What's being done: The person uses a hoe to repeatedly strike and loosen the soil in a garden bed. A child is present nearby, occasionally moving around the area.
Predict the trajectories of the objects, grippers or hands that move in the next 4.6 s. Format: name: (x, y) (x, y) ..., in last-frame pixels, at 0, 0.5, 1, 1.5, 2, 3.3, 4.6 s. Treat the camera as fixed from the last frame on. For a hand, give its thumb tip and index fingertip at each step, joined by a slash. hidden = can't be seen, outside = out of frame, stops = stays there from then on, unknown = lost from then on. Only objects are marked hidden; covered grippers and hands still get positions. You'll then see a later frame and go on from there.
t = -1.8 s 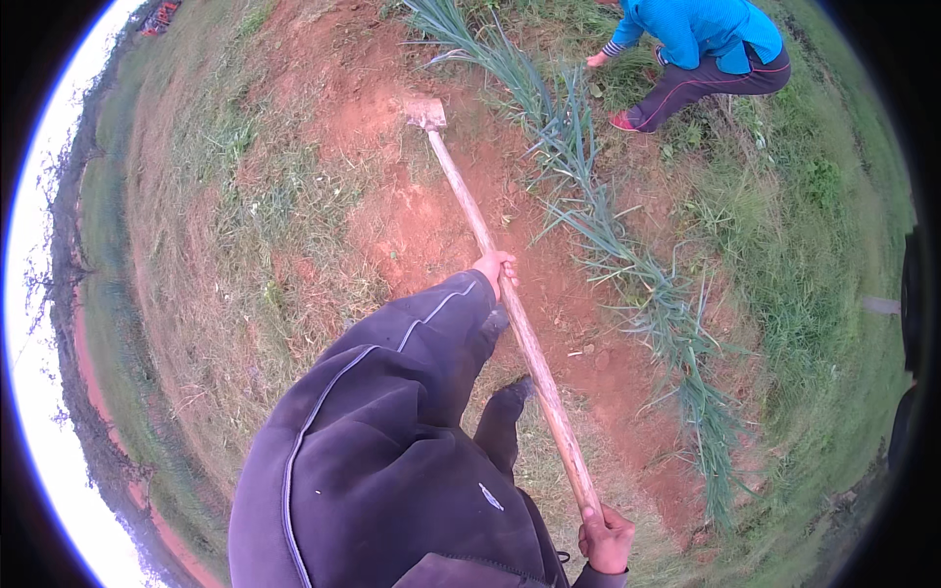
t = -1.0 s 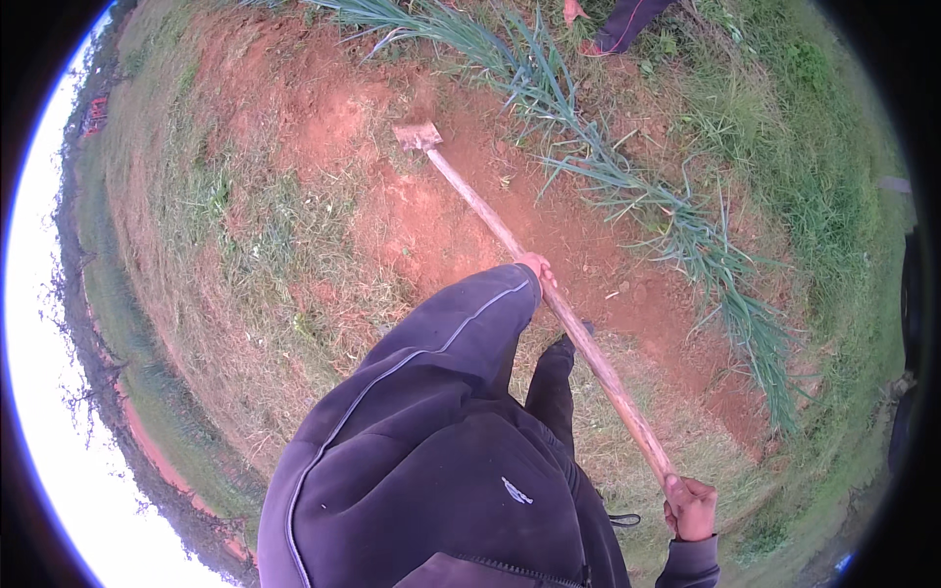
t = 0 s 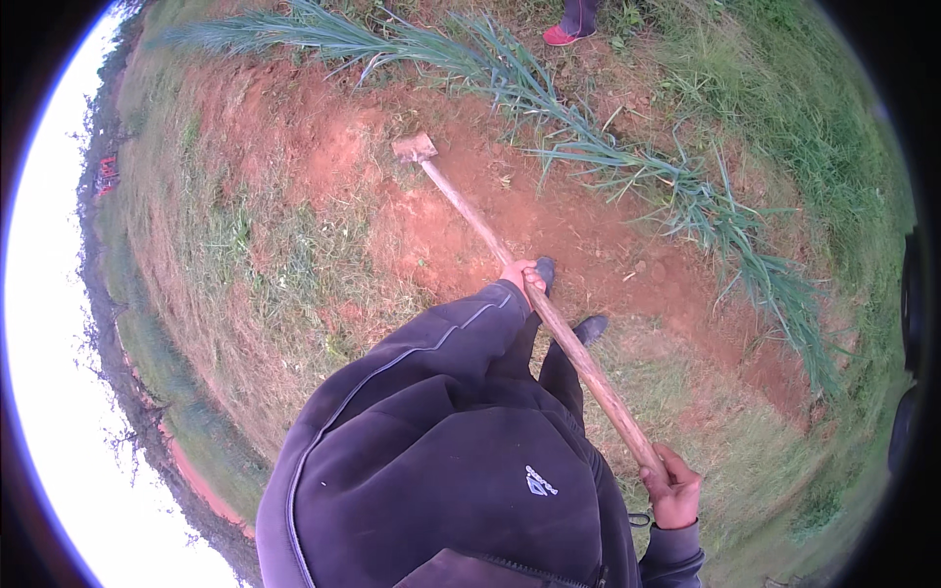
long wooden-handled hoe with flat metal blade: (522, 278) (533, 260) (562, 292) (504, 249) (579, 298) (567, 335) (584, 345)
left hand: (531, 262)/(524, 269) (521, 244)/(523, 249) (592, 298)/(590, 302) (500, 217)/(502, 223) (619, 313)/(620, 317) (574, 299)/(570, 304) (591, 335)/(595, 340)
right hand: (648, 473)/(659, 452) (647, 429)/(646, 422) (720, 507)/(719, 493) (599, 396)/(600, 384) (744, 519)/(740, 504) (671, 525)/(679, 507) (705, 502)/(704, 503)

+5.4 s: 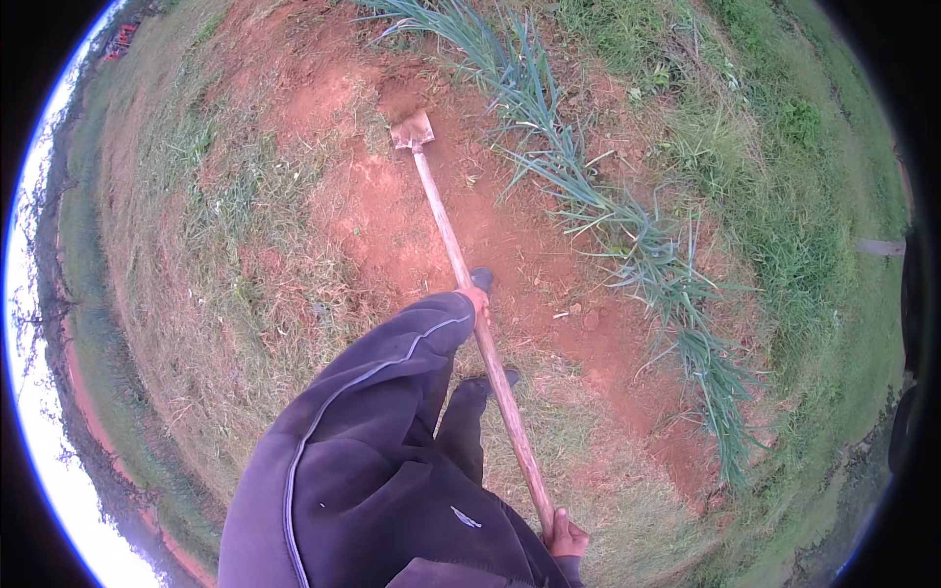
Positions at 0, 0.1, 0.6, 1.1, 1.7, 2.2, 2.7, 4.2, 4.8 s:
long wooden-handled hoe with flat metal blade: (476, 313) (492, 308) (497, 336) (493, 308) (509, 342) (497, 348) (481, 360) (400, 212) (352, 175)
left hand: (480, 291)/(486, 300) (496, 286)/(500, 295) (507, 335)/(507, 336) (505, 281)/(504, 287) (527, 327)/(526, 334) (515, 347)/(512, 353) (506, 366)/(502, 370) (416, 211)/(410, 216) (364, 163)/(364, 173)
right hand: (565, 514)/(548, 532) (556, 513)/(539, 532) (558, 541)/(539, 552) (549, 508)/(534, 527) (588, 558)/(583, 557) (588, 551)/(573, 564) (565, 568)/(561, 573) (475, 379)/(495, 385) (472, 374)/(485, 355)

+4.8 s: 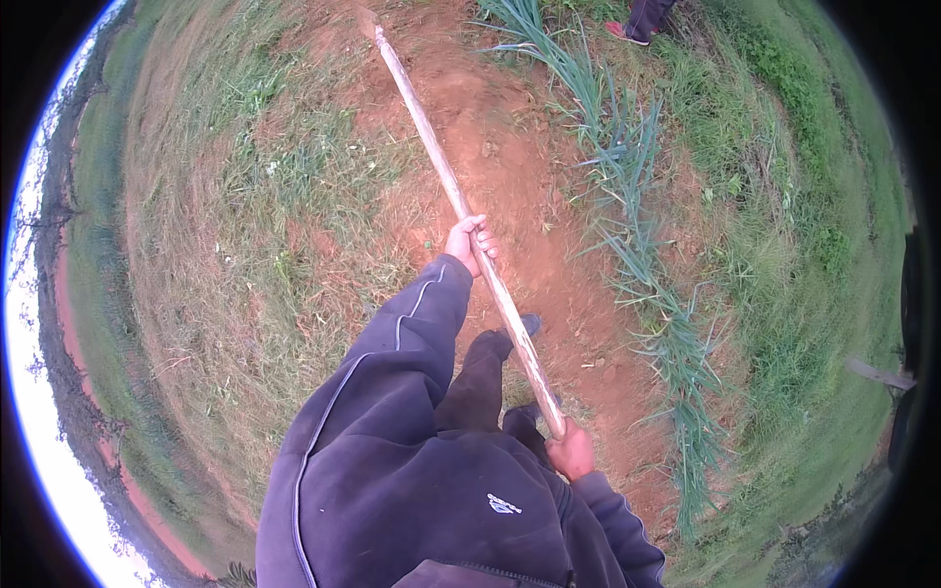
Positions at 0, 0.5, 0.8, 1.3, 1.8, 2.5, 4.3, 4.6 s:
long wooden-handled hoe with flat metal blade: (469, 228) (481, 253) (466, 258) (533, 390) (552, 417) (542, 406) (595, 388) (517, 334)
left hand: (481, 216)/(479, 227) (506, 266)/(500, 272) (484, 234)/(487, 243) (539, 351)/(547, 356) (578, 430)/(579, 431) (566, 421)/(564, 426) (645, 444)/(639, 447) (523, 330)/(523, 336)
right hand: (550, 437)/(561, 423) (547, 449)/(554, 446) (539, 417)/(542, 409) (614, 571)/(606, 575) outside outside/(631, 585) (698, 570)/(701, 567) (627, 530)/(618, 531)

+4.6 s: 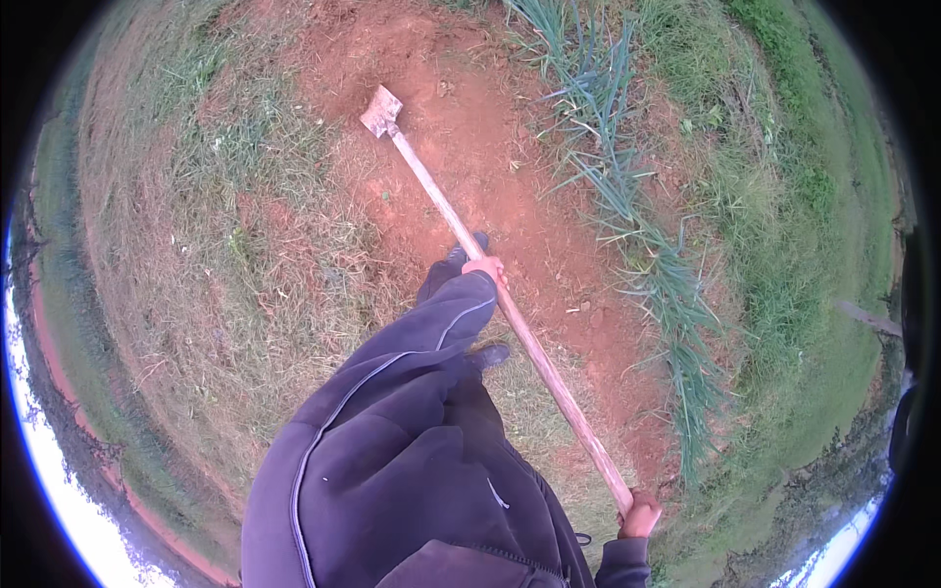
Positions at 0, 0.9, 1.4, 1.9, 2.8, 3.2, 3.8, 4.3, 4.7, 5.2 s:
long wooden-handled hoe with flat metal blade: (493, 276) (488, 286) (506, 277) (477, 309) (495, 284) (486, 274) (518, 266) (514, 341) (459, 268) (509, 224)
left hand: (499, 273)/(500, 279) (504, 324)/(500, 317) (381, 324)/(377, 323) (453, 299)/(452, 308) (522, 281)/(526, 290) (471, 274)/(464, 273) (433, 291)/(429, 291) (522, 317)/(528, 326) (472, 279)/(480, 286) (432, 298)/(428, 302)
right hand: (639, 491)/(629, 493) (584, 454)/(593, 450) (595, 415)/(598, 416) (566, 479)/(577, 469) (609, 507)/(598, 514) (591, 456)/(598, 456) (614, 415)/(621, 416) (604, 547)/(611, 539) (544, 488)/(553, 481) (629, 386)/(641, 384)

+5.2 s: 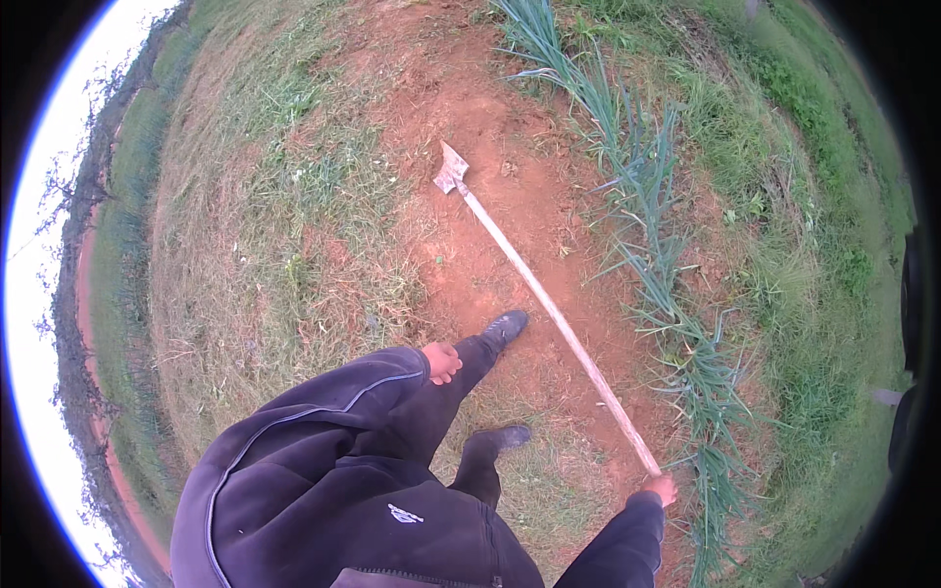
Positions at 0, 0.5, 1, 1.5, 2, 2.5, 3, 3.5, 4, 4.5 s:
long wooden-handled hoe with flat metal blade: (545, 301) (517, 315) (491, 326) (488, 352) (513, 338) (475, 317) (527, 362) (419, 207) (533, 313) (440, 210)
left hand: (461, 362)/(456, 366) (527, 293)/(528, 303) (507, 317)/(507, 323) (513, 353)/(511, 359) (537, 347)/(539, 352) (489, 306)/(481, 310) (546, 363)/(548, 372) (414, 180)/(407, 186) (596, 360)/(595, 366) (447, 193)/(444, 197)
right hand: (653, 479)/(665, 478) (615, 564)/(634, 554) (630, 586)/(647, 574) (634, 586)/(649, 575) (609, 575)/(619, 570) (600, 549)/(609, 541) outside (558, 368)/(568, 342) (700, 583)/(714, 573) (545, 375)/(562, 352)

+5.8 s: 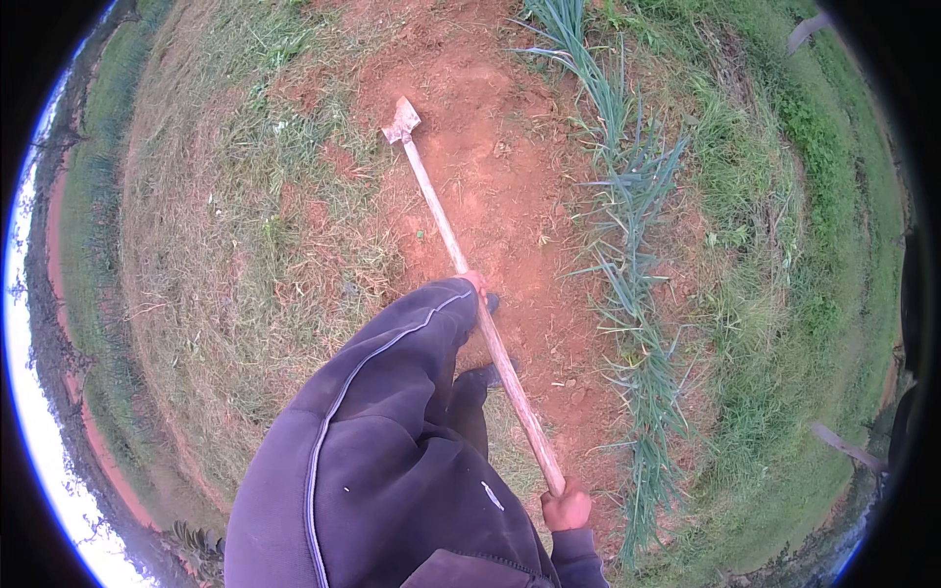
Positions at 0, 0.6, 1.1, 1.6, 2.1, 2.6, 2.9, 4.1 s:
long wooden-handled hoe with flat metal blade: (470, 287) (457, 268) (411, 293) (463, 364) (465, 317) (444, 216) (387, 123) (389, 162)
left hand: (481, 272)/(487, 279) (468, 263)/(466, 269) (406, 259)/(400, 262) (487, 347)/(487, 353) (487, 306)/(488, 315) (477, 241)/(481, 247) (388, 111)/(391, 116) (419, 165)/(418, 167)
right hand: (553, 493)/(563, 488) (562, 460)/(570, 456) (538, 462)/(545, 453) (577, 548)/(591, 537) (571, 527)/(584, 522) (539, 443)/(552, 441) (461, 242)/(477, 239) (471, 408)/(482, 404)

